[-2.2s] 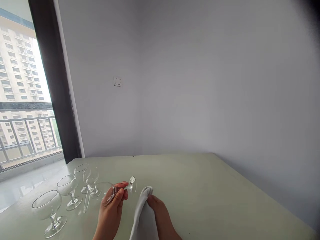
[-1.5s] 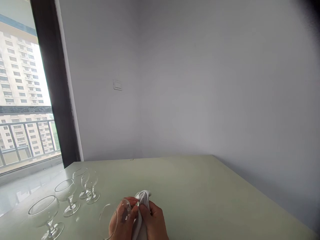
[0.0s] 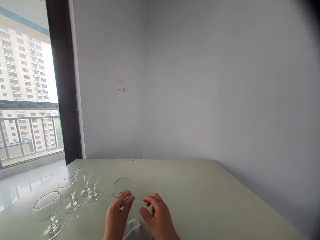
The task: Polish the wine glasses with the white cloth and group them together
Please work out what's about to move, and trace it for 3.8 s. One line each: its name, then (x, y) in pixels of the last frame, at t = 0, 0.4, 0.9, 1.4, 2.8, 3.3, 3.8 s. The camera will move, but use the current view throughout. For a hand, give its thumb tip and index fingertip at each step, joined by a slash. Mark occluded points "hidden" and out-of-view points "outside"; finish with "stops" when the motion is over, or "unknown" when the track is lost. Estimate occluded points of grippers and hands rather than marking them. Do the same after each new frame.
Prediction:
white cloth: (133, 231) (133, 231) (133, 231) (133, 231) hidden hidden (171, 198)
small clear wine glass: (122, 195) (146, 199) (189, 176) (194, 176) stops
small clear wine glass: (93, 185) (93, 185) (93, 185) (93, 185) (93, 185) (92, 184) (136, 186)
left hand: (133, 197)/(131, 196) (143, 212)/(142, 193) unknown
right hand: (139, 210)/(140, 203) (139, 208)/(140, 203) (185, 173)/(186, 176) (190, 177)/(190, 177) unknown

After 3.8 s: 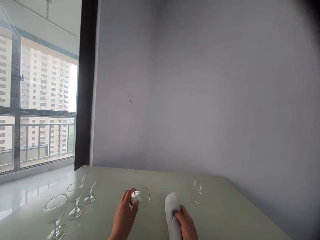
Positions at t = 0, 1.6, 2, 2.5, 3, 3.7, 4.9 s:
white cloth: (173, 213) hidden (158, 222) (159, 223) (164, 224) (158, 226) (161, 220)
small clear wine glass: (138, 197) (147, 223) (148, 226) (148, 228) (150, 220) (145, 225) (146, 227)
left hand: (136, 201)/(137, 193) (148, 233)/(148, 221) (147, 235)/(144, 228) (147, 236)/(147, 230) (144, 223)/(148, 218) (142, 225)/(145, 222) (145, 233)/(142, 237)

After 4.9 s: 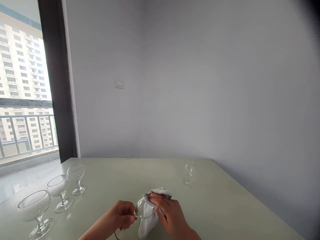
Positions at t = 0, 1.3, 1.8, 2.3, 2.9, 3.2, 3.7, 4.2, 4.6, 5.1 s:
white cloth: (150, 210) (141, 174) (138, 191) (141, 200) (147, 173) (135, 186) (140, 208) (132, 219) (134, 216) (138, 205)
small clear wine glass: (136, 213) hidden hidden hidden (134, 192) (128, 186) (126, 186) (125, 189) (124, 190) (113, 188)
right hand: (157, 208)/(147, 199) (138, 186)/(131, 178) (144, 174)/(143, 187) (140, 179)/(141, 195) (140, 185)/(134, 176) (122, 196)/(124, 191) (134, 190)/(130, 193) (125, 195)/(123, 206) (130, 204)/(128, 209) (142, 187)/(138, 190)

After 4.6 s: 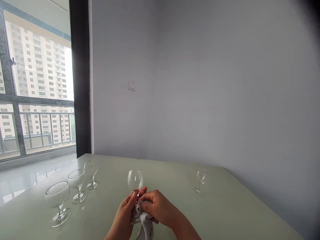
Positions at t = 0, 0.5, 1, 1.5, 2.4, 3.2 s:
white cloth: (145, 217) (150, 206) (132, 215) (141, 219) hidden (141, 205)
small clear wine glass: (135, 189) (125, 186) (122, 182) (123, 185) (117, 183) (119, 187)
left hand: (138, 191)/(144, 190) (126, 184)/(130, 189) (128, 183)/(133, 187) (128, 190)/(132, 193) (126, 184)/(128, 180) (130, 188)/(130, 184)
right hand: (142, 204)/(139, 209) (153, 188)/(149, 191) (137, 212)/(124, 202) (140, 206)/(137, 206) unknown

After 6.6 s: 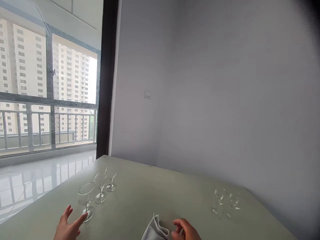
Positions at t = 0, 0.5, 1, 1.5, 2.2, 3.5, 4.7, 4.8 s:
white cloth: (155, 230) (160, 226) (177, 216) (167, 202) (160, 212) (165, 211) (170, 209) (165, 209)
round clear wine glass: (87, 201) (87, 202) (119, 203) (157, 199) (156, 207) (161, 204) (164, 203) (159, 204)
left hand: (89, 207)/(74, 203) (94, 201)/(90, 199) (129, 209)/(127, 208) (153, 201)/(154, 199) (147, 209)/(154, 203) (155, 206)/(159, 197) (160, 212)/(159, 201) (157, 209)/(155, 204)

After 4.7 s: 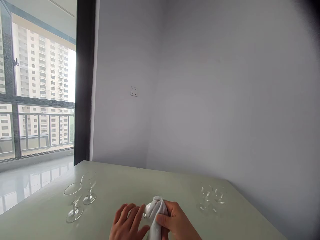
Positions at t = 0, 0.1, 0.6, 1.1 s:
white cloth: (157, 216) (152, 217) (150, 218) (154, 215)
left hand: (145, 222)/(144, 210) (142, 220)/(140, 213) stops
right hand: (156, 221)/(153, 220) (152, 221)/(150, 219) (149, 213)/(149, 218) (154, 211)/(153, 215)

